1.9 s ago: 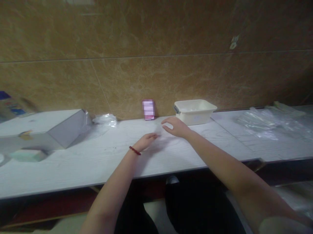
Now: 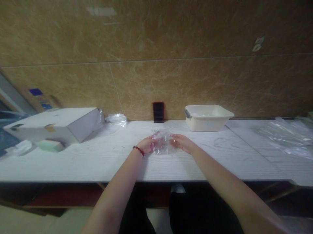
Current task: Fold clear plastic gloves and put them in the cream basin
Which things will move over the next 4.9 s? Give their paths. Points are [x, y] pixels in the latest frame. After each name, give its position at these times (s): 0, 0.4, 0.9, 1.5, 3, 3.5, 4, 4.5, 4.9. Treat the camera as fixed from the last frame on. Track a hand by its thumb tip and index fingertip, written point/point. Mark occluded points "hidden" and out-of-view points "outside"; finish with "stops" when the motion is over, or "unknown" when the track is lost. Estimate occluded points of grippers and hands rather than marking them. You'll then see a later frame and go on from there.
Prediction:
right hand: [172, 137]/[171, 136] [174, 131]/[174, 132] [169, 117]/[162, 110] [167, 116]/[163, 110] [169, 137]/[169, 138] [171, 136]/[169, 133] [172, 137]/[170, 135] [174, 136]/[174, 135] [174, 136]/[174, 135]

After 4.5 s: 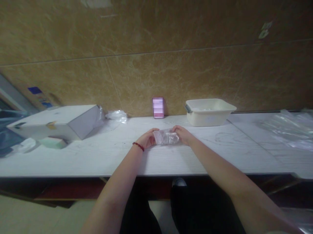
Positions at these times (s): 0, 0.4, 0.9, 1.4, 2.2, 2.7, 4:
clear plastic glove: [166, 137] [166, 137] [166, 136] [165, 135] [168, 136] [165, 130] [167, 133]

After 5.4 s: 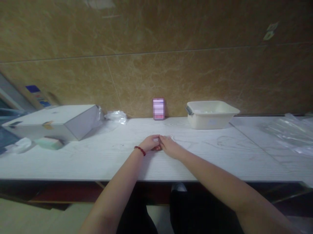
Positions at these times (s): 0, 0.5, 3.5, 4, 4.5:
left hand: [161, 144]/[163, 137] [160, 145]/[160, 135] [145, 156]/[147, 151] stops
right hand: [161, 144]/[159, 137] [168, 140]/[169, 134] unknown

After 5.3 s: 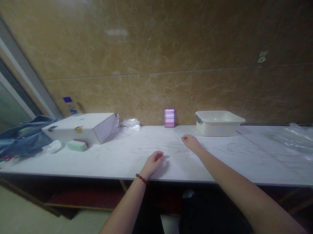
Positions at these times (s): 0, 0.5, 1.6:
left hand: [163, 157]/[164, 154] [129, 139]/[129, 136] [126, 137]/[126, 134]

